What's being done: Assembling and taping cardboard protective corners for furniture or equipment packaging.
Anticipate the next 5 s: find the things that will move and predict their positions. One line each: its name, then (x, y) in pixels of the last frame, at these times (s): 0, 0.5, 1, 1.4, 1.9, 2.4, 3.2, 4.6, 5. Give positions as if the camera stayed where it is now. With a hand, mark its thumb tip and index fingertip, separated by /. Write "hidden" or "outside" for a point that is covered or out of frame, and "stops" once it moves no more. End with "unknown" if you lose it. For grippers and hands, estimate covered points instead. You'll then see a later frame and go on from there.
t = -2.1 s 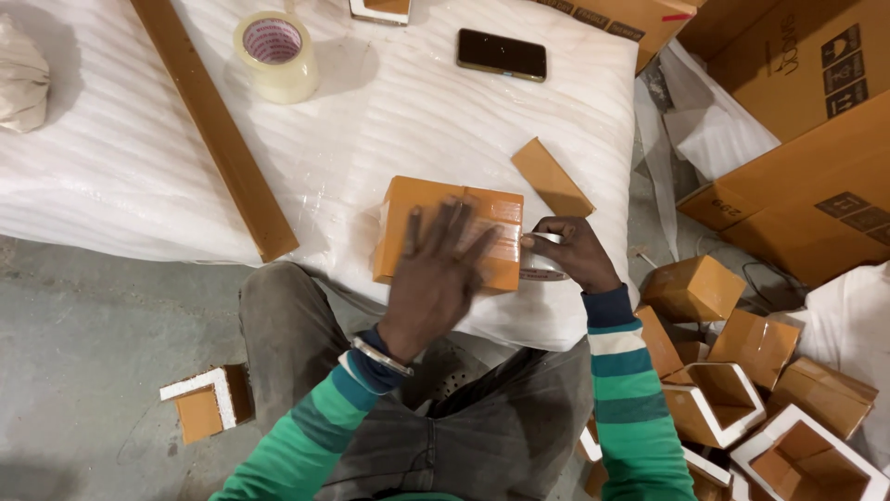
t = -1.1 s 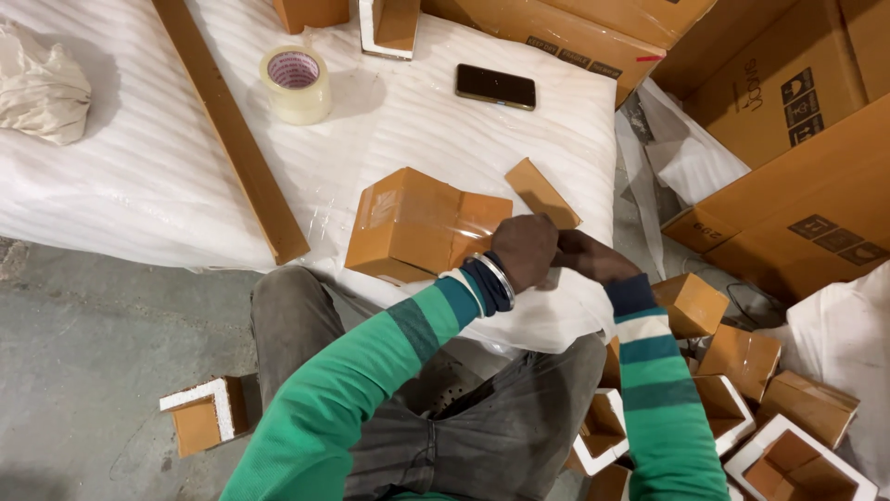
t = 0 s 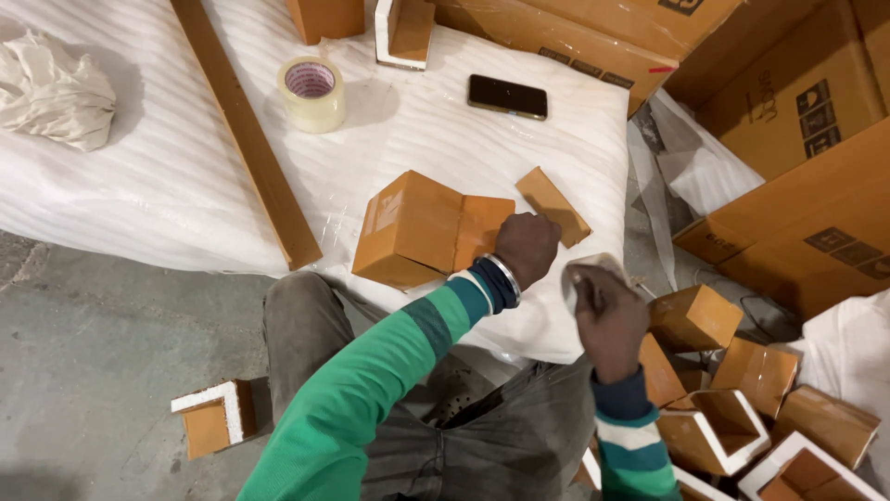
small clear tape roll: (590, 283) (569, 279) (556, 277) stops
foam-lined cardboard corner protector: (407, 228) (407, 228) (404, 234) (419, 242) (418, 231) (408, 214) (404, 210) stops
foam-lined cardboard corner protector: (483, 227) (483, 227) (465, 238) (481, 248) (484, 237) (470, 217) (472, 197) stops
foam-lined cardboard corner protector: hidden hidden hidden hidden hidden (430, 269) (422, 258) (17, 496) (17, 496)
left hand: (548, 242)/(547, 241) (526, 222)/(511, 174) (379, 229)/(366, 191) (379, 237)/(381, 201) (430, 219)/(389, 197) (414, 190)/(387, 194) (406, 188)/(417, 158) stops
right hand: (573, 275)/(570, 265) (545, 274)/(561, 240) (468, 278)/(502, 225) (487, 282)/(518, 237) (492, 224)/(494, 212) (489, 195)/(478, 183) (433, 265)/(440, 255) (429, 251)/(424, 230) (469, 235)/(497, 196)

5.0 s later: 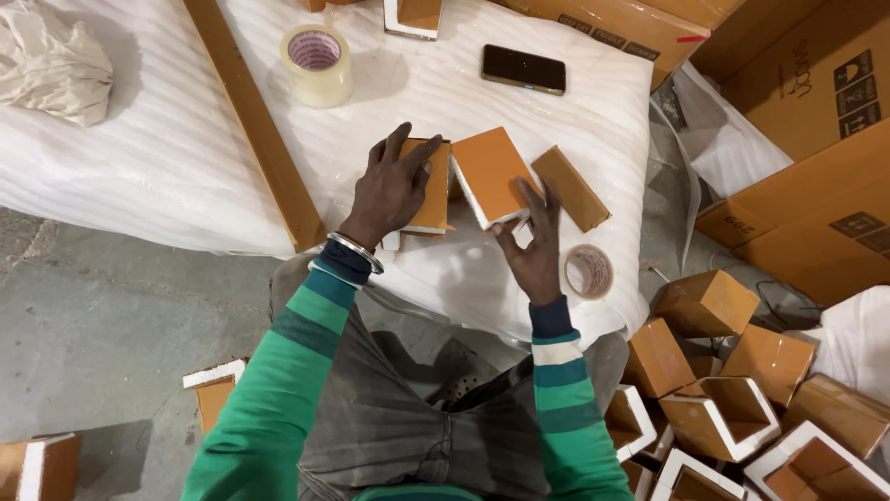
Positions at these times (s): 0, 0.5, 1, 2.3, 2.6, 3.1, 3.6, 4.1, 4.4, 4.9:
small clear tape roll: (585, 273) (585, 273) (585, 273) (457, 120) (443, 126) (446, 165) (432, 168) (417, 171) (416, 177) (421, 169)
foam-lined cardboard corner protector: (424, 191) (420, 182) (427, 172) (385, 181) (385, 181) (385, 181) (385, 181) (362, 189) (372, 192) (373, 186)
foam-lined cardboard corner protector: (496, 178) (476, 198) (480, 198) (467, 234) stops
left hand: (424, 173)/(439, 139) (425, 176)/(435, 134) (476, 205)/(439, 137) (429, 169)/(409, 105) (444, 117)/(434, 85) (381, 113)/(379, 118) (340, 127)/(349, 130) (353, 148)/(362, 153) (365, 175)/(378, 172) (375, 193)/(358, 153)
right hand: (491, 225)/(524, 184) (461, 244)/(489, 209) (478, 256)/(514, 213) (468, 165)/(463, 141) (457, 169)/(454, 141) (493, 170)/(479, 148) (479, 174)/(455, 149) (460, 172)/(441, 147) (455, 177)/(438, 157) (463, 173)/(446, 151)

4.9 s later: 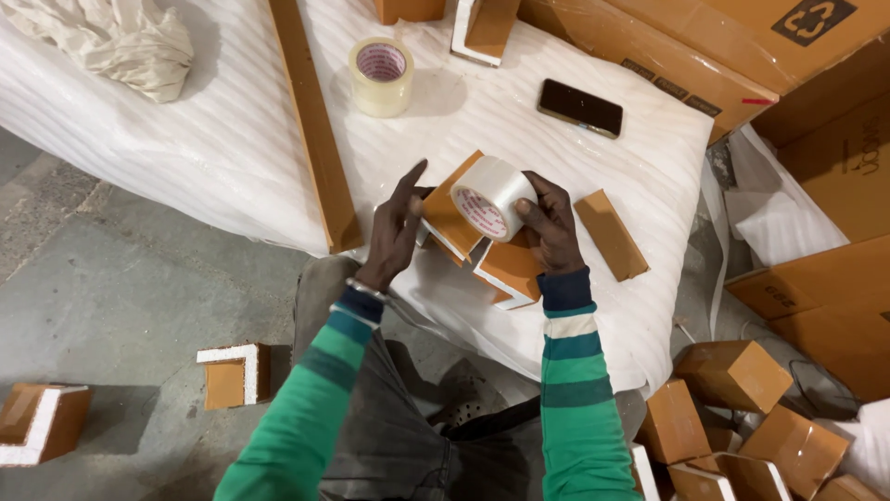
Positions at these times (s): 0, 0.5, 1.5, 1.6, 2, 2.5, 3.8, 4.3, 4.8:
small clear tape roll: (492, 198) (498, 195) (497, 194) (500, 197) (584, 267) (586, 281) (569, 294) (584, 336) (576, 347)
foam-lined cardboard corner protector: (452, 210) (470, 211) (476, 214) (476, 215) (482, 200) (485, 202) (471, 218) stops
foam-lined cardboard corner protector: (509, 269) (509, 269) (521, 256) (522, 256) (529, 239) (534, 240) (532, 228) (521, 254) (521, 254)
left hand: (430, 204)/(420, 164) (466, 252)/(448, 188) (512, 273)/(434, 196) (511, 274)/(434, 196) (511, 272)/(435, 192) (510, 270)/(438, 191) (562, 280)/(585, 249) (583, 298)/(579, 296) (587, 299)/(582, 294)
right hand: (521, 202)/(507, 176) (523, 200)/(508, 177) (518, 197)/(504, 185) (519, 196)/(503, 187) (560, 247)/(576, 252) (577, 261)/(583, 277) (568, 268)/(568, 258) (569, 307)/(577, 293) (581, 319)/(575, 304)

